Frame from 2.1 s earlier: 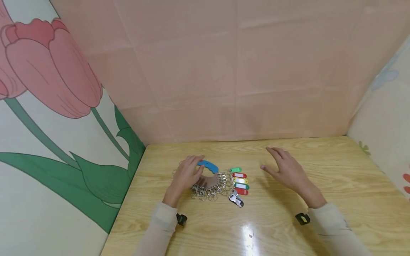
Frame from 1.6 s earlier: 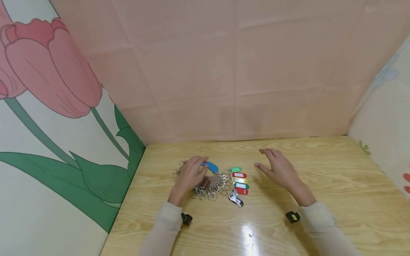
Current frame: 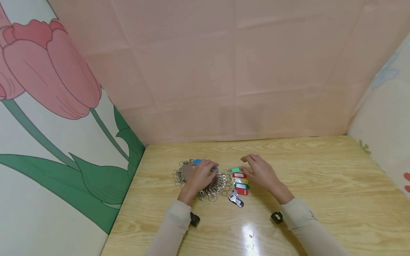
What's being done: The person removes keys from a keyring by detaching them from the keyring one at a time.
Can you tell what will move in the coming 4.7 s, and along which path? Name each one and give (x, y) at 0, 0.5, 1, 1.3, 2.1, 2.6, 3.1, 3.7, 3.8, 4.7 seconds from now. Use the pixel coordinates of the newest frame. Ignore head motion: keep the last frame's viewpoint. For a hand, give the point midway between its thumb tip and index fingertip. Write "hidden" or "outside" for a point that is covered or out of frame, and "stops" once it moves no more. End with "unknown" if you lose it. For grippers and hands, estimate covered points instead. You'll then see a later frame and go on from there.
left hand: (226, 168) (227, 169) (230, 171) (231, 171) (234, 174) (234, 175) (233, 173) stops
right hand: (249, 165) (245, 166) (241, 168) (240, 169) (237, 171) (237, 173) (236, 171) stops

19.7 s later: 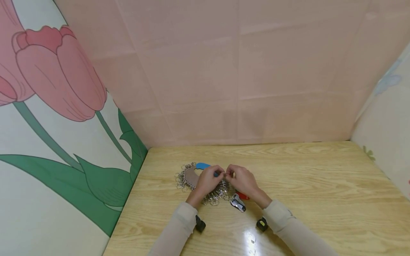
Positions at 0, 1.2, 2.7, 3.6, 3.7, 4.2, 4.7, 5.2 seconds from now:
key with light green tag: hidden hidden hidden hidden hidden (233, 176) (238, 174) (244, 172)
right hand: (234, 177) (234, 176) (234, 175) (237, 173) (237, 173) (241, 171) (248, 170) (254, 168)

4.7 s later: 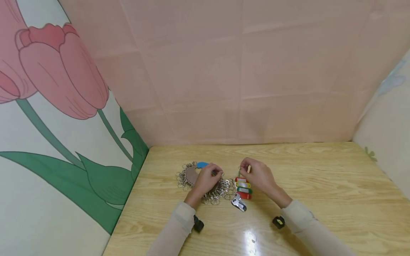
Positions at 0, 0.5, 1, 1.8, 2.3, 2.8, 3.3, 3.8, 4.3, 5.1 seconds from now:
key with light green tag: (240, 174) (245, 172) (250, 170) (260, 168) (269, 167) (274, 166) (279, 166) (285, 167) (284, 168) (287, 171)
right hand: (249, 170) (256, 168) (261, 166) (271, 164) (279, 162) (285, 161) (291, 160) (296, 163) (300, 167) (305, 172)

